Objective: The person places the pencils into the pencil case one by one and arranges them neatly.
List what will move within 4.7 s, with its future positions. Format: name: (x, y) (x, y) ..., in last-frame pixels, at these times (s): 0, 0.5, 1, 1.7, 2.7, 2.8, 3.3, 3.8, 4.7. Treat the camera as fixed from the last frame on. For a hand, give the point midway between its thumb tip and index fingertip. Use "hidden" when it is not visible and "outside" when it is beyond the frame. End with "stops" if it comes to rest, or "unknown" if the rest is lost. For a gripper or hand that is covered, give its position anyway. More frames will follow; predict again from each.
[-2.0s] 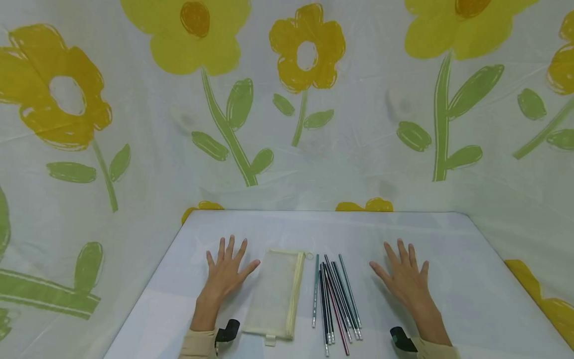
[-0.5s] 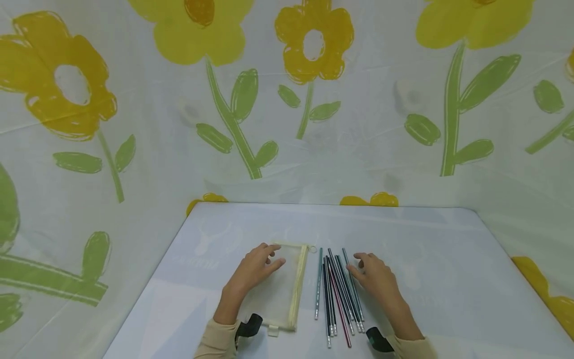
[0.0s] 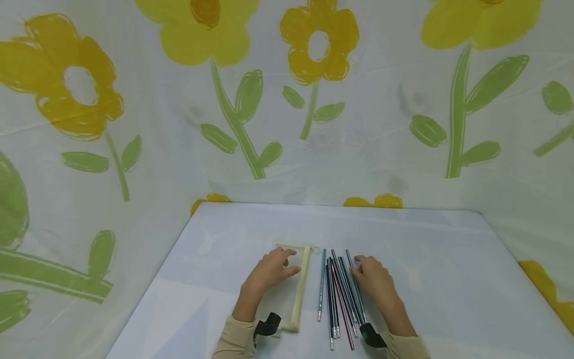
teal pencil: (356, 285) (356, 285) (356, 285) (356, 286) (359, 282) (358, 281) (350, 278) (326, 276) (307, 273)
left hand: (296, 263) (307, 268) (301, 268) (299, 265) (300, 259) stops
right hand: (354, 266) (352, 270) (352, 271) (353, 270) (355, 269) (355, 268) (346, 264) (323, 264) (308, 258)

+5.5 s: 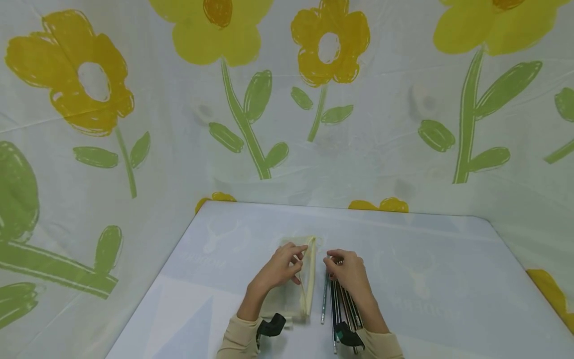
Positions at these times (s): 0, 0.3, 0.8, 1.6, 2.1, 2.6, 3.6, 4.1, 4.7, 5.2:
teal pencil: (356, 297) (356, 297) (356, 297) (354, 295) (354, 294) (353, 288) (323, 279) (318, 281) hidden hidden
right hand: (324, 258) (338, 262) (346, 271) (345, 272) (346, 268) (347, 262) (323, 255) (321, 251) (320, 253) (337, 260)

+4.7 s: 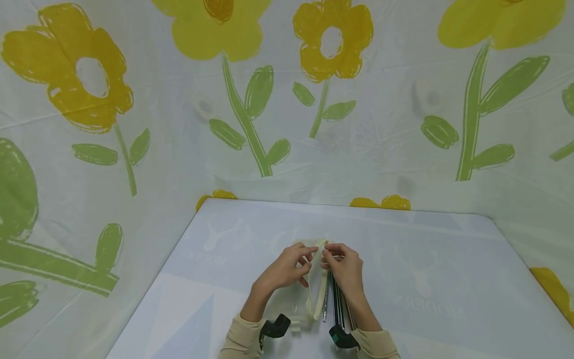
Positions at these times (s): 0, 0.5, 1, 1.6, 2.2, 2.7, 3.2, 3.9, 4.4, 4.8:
black pencil: hidden hidden (352, 294) (352, 294) (353, 293) (353, 290) (350, 282) (329, 274) (320, 276) (320, 279)
right hand: (322, 251) (339, 258) (347, 273) (347, 273) (347, 270) (348, 267) (348, 259) (331, 251) (320, 254) (321, 252)

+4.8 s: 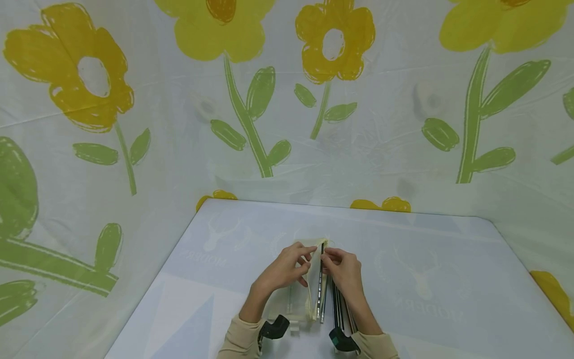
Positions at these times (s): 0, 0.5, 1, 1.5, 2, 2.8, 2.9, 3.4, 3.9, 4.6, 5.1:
dark striped pencil: (348, 289) (348, 289) (348, 289) (348, 289) (348, 289) (349, 286) (349, 286) (346, 284) (335, 280) (318, 277) (314, 277)
right hand: (321, 254) (321, 253) (321, 254) (340, 266) (343, 276) (343, 275) (343, 275) (342, 271) (331, 267) (318, 261) (315, 257)

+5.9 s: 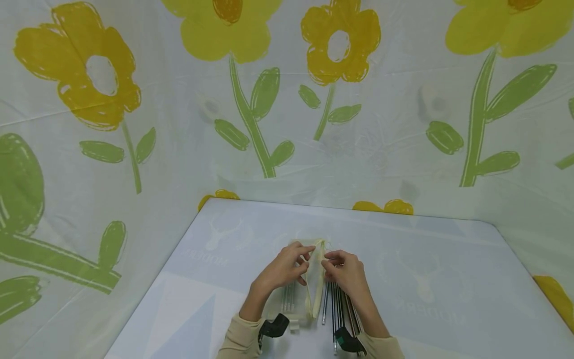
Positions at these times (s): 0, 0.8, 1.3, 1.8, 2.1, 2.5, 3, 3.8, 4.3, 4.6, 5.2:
dark blue pencil: hidden (348, 298) (348, 298) (349, 298) (349, 298) (349, 296) (345, 291) (321, 283) (321, 284) (319, 282) hidden
right hand: (322, 261) (342, 276) (342, 277) (341, 275) (341, 275) (342, 273) (339, 266) (322, 259) (324, 257) stops

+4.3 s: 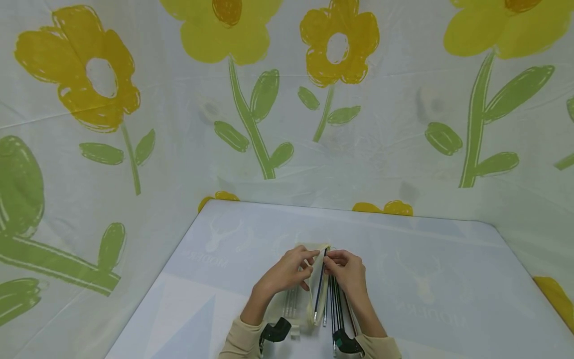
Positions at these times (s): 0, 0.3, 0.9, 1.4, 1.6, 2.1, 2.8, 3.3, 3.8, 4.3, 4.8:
red pencil: (352, 316) (352, 316) (352, 316) (352, 316) (352, 316) (352, 316) (353, 312) (342, 302) (325, 293) (317, 283) (314, 276)
right hand: (324, 259) (323, 258) (327, 258) (341, 280) (342, 285) (343, 290) (343, 286) (335, 274) (321, 264) (319, 258) (317, 259)

